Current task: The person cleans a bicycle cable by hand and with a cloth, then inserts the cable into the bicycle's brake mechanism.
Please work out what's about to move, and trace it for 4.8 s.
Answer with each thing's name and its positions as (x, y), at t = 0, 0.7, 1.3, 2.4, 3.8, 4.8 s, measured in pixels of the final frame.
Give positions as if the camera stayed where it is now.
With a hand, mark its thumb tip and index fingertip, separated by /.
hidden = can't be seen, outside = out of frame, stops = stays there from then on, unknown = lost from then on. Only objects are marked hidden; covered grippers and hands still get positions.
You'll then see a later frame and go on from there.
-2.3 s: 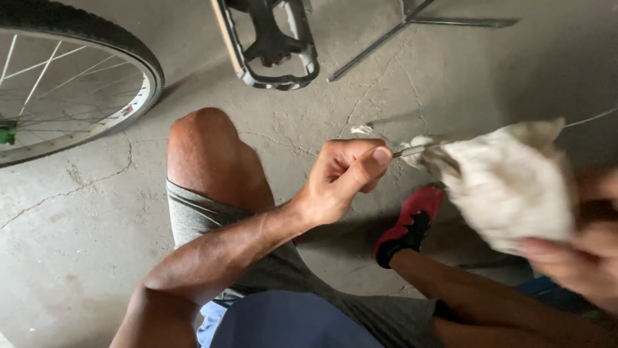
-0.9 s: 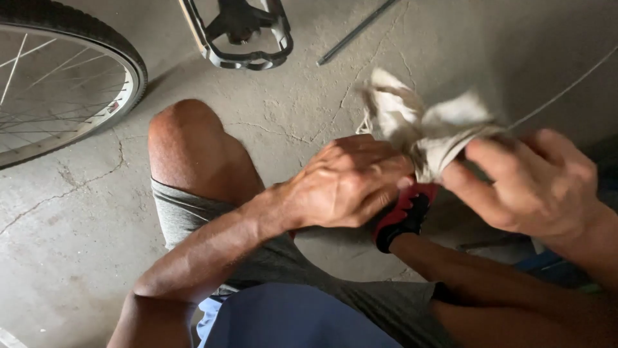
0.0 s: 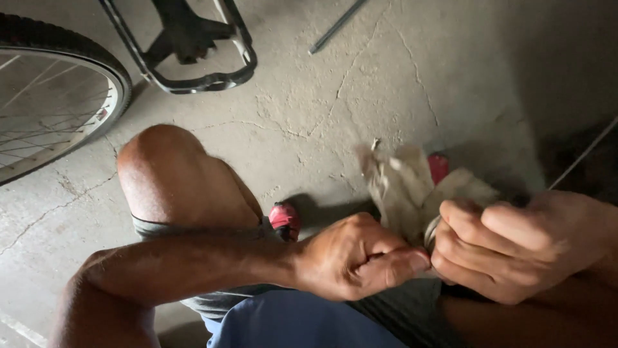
off-white cleaning cloth: (420, 193) (391, 228) (419, 179) (399, 162) (520, 184) (479, 146)
thin steel brake cable: (570, 169) (524, 146) (425, 216) (408, 192) (430, 157) (406, 181)
curved metal cable guide tube: hidden hidden hidden (333, 146) (301, 119) (319, 125)
left hand: (419, 263)/(372, 271) (404, 262)/(364, 268) (361, 214)/(314, 234) (386, 203)/(341, 200) (368, 179)/(319, 172) (379, 189)/(316, 178)
right hand: (434, 259)/(459, 233) (422, 258)/(434, 264) (465, 223)/(491, 202) (432, 211)/(455, 170) (561, 217)/(537, 142) (454, 192)/(456, 169)

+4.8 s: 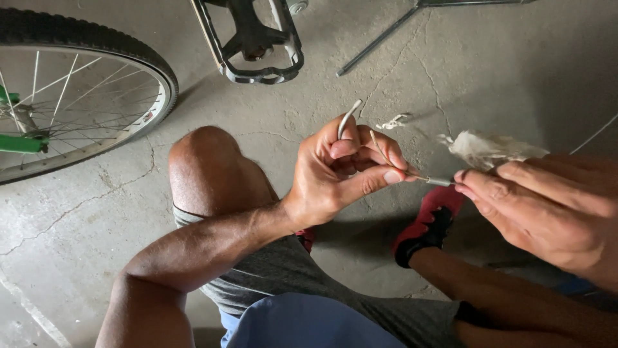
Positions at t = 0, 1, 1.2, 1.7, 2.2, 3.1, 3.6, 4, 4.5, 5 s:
off-white cleaning cloth: (492, 152) (508, 133) (472, 146) (472, 148) (468, 148) (460, 146) (461, 142) (462, 148) (436, 168) (448, 161)
thin steel brake cable: (421, 178) (428, 175) (425, 176) (424, 176) (428, 179) (425, 159) (428, 160) (438, 166) (407, 167) (412, 168)
curved metal cable guide tube: (347, 118) (359, 124) (364, 126) (373, 127) (376, 129) (276, 97) (355, 124) (355, 126) (364, 139) (350, 131)
left hand: (397, 178)/(340, 164) (404, 182)/(353, 172) (408, 185)/(382, 167) (412, 188)/(385, 174) (413, 189)/(403, 171) (332, 138)/(303, 144) (398, 176)/(344, 161) (385, 170)/(345, 168) (411, 184)/(355, 178) (400, 174)/(338, 172)
right hand: (468, 196)/(470, 172) (469, 169)/(469, 156) (465, 176)/(473, 177) (464, 178)/(470, 178) (463, 181)/(477, 185) (465, 170)/(471, 166) (463, 166)/(463, 157) (479, 163)/(471, 156) (444, 183)/(454, 184) (444, 183)/(438, 172)

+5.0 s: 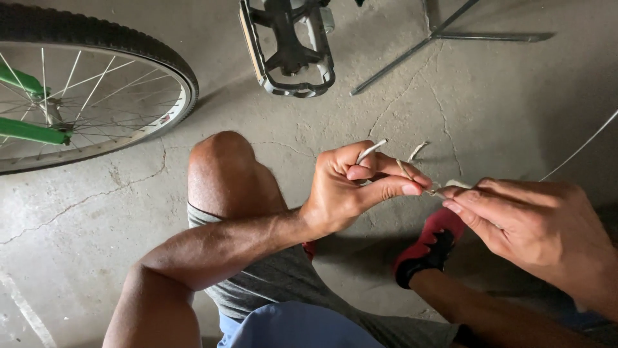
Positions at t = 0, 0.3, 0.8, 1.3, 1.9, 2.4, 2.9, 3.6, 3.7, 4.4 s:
off-white cleaning cloth: (458, 185) (453, 183) (504, 152) (536, 164) (545, 174) (534, 172) (468, 174) (488, 170) (488, 170) (494, 172)
thin steel brake cable: (425, 189) (425, 190) (430, 187) (475, 204) (474, 223) (474, 225) (431, 208) (427, 209) (427, 210) (428, 203)
curved metal cable guide tube: (370, 150) (371, 149) (370, 140) (410, 177) (406, 197) (394, 182) (374, 191) (372, 189) (372, 189) (375, 181)
left hand: (414, 193)/(356, 187) (414, 193)/(365, 192) (414, 191)/(379, 183) (399, 189)/(406, 193) (404, 183)/(410, 180) (396, 193)/(388, 188) (406, 214)/(414, 190) (401, 211)/(409, 191) (402, 211)/(409, 192) (387, 211)/(412, 178)
right hand: (453, 206)/(448, 195) (447, 207)/(449, 192) (431, 196)/(449, 178) (511, 214)/(505, 187) (526, 229)/(515, 216) (518, 227)/(505, 211) (443, 222)/(456, 197) (442, 222)/(433, 192) (442, 221)/(436, 192) (463, 225)/(445, 200)

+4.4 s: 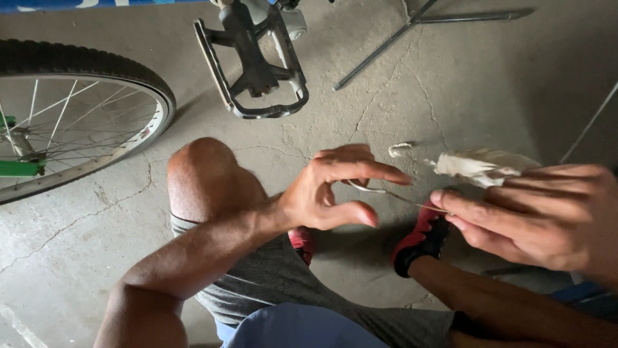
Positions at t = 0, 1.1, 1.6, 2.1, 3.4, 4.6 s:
off-white cleaning cloth: (485, 166) (489, 167) (489, 165) (498, 156) (482, 153) (474, 158)
thin steel brake cable: (420, 205) (426, 215) (422, 215) (422, 217) (416, 216) (413, 216)
curved metal cable guide tube: (363, 188) (378, 202) (377, 202) (382, 212) (386, 214) (384, 206)
left hand: (377, 219)/(401, 180) (369, 206)/(396, 201) (369, 206)/(396, 201) (378, 216)/(385, 210) (379, 219)/(390, 213) (385, 206)/(385, 205)
right hand: (457, 223)/(437, 199) (468, 226)/(441, 202) (459, 225)/(438, 205) (461, 228)/(440, 206) (444, 220)/(458, 213) (435, 228)/(470, 226)

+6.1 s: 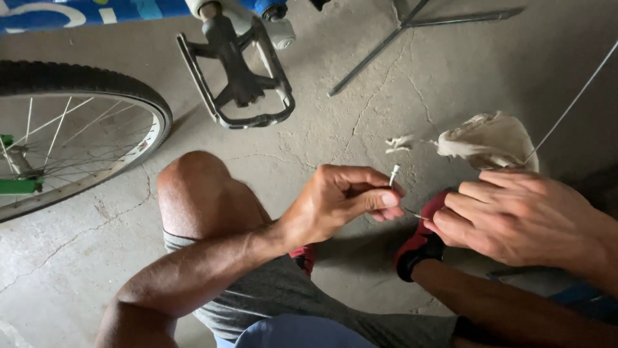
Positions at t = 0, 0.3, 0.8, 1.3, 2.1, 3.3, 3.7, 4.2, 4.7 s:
off-white cleaning cloth: (488, 141) (472, 152) (464, 158) (471, 149) (454, 177) (454, 166) (447, 167) (453, 168) (451, 171)
thin steel brake cable: (418, 216) (412, 223) (408, 212) (535, 141) (509, 152) (510, 146) (493, 144) (513, 145) (512, 146)
curved metal cable guide tube: (393, 184) (388, 188) (384, 179) (394, 180) (413, 241) (408, 232) stops
left hand: (390, 203)/(402, 196) (391, 201)/(394, 204) (392, 192)/(388, 197) (392, 211)/(387, 170) (403, 241)/(399, 244) (395, 231)/(392, 231) (394, 227)/(395, 236) (386, 227)/(390, 232) (391, 230)/(395, 229)
right hand: (426, 225)/(470, 224) (421, 225)/(455, 228) (416, 221)/(453, 225) (426, 210)/(468, 213) (430, 239)/(452, 243) (428, 238)/(445, 228) (422, 245)/(434, 234) (431, 243)/(442, 227) (435, 238)/(430, 226)

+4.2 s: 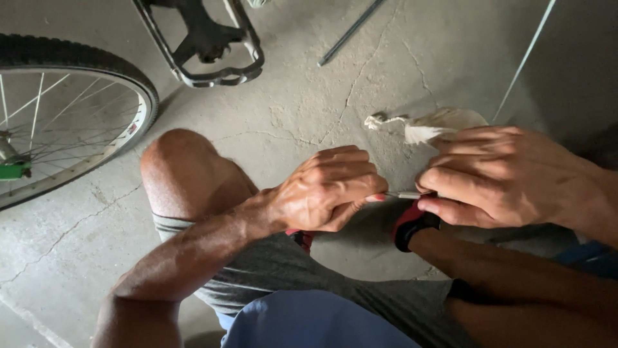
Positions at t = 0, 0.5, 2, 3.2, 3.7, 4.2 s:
off-white cleaning cloth: (444, 126) (442, 129) (441, 128) (469, 98) (451, 109) (466, 110)
thin steel brake cable: (507, 94) (506, 96) (505, 97) (423, 173) (413, 147) (461, 89)
curved metal cable guide tube: (399, 195) (399, 195) (395, 190) (394, 179) (380, 160) (373, 140)
left hand: (374, 190)/(378, 196) (378, 193)/(384, 193) (384, 180)/(384, 191) (384, 183)/(382, 185) (371, 169)/(375, 188) (363, 151)/(376, 173)
right hand: (423, 207)/(434, 189) (427, 201)/(421, 189) (417, 191)/(411, 184) (444, 163)/(441, 157) (450, 138)/(441, 120) (403, 199)/(443, 179)

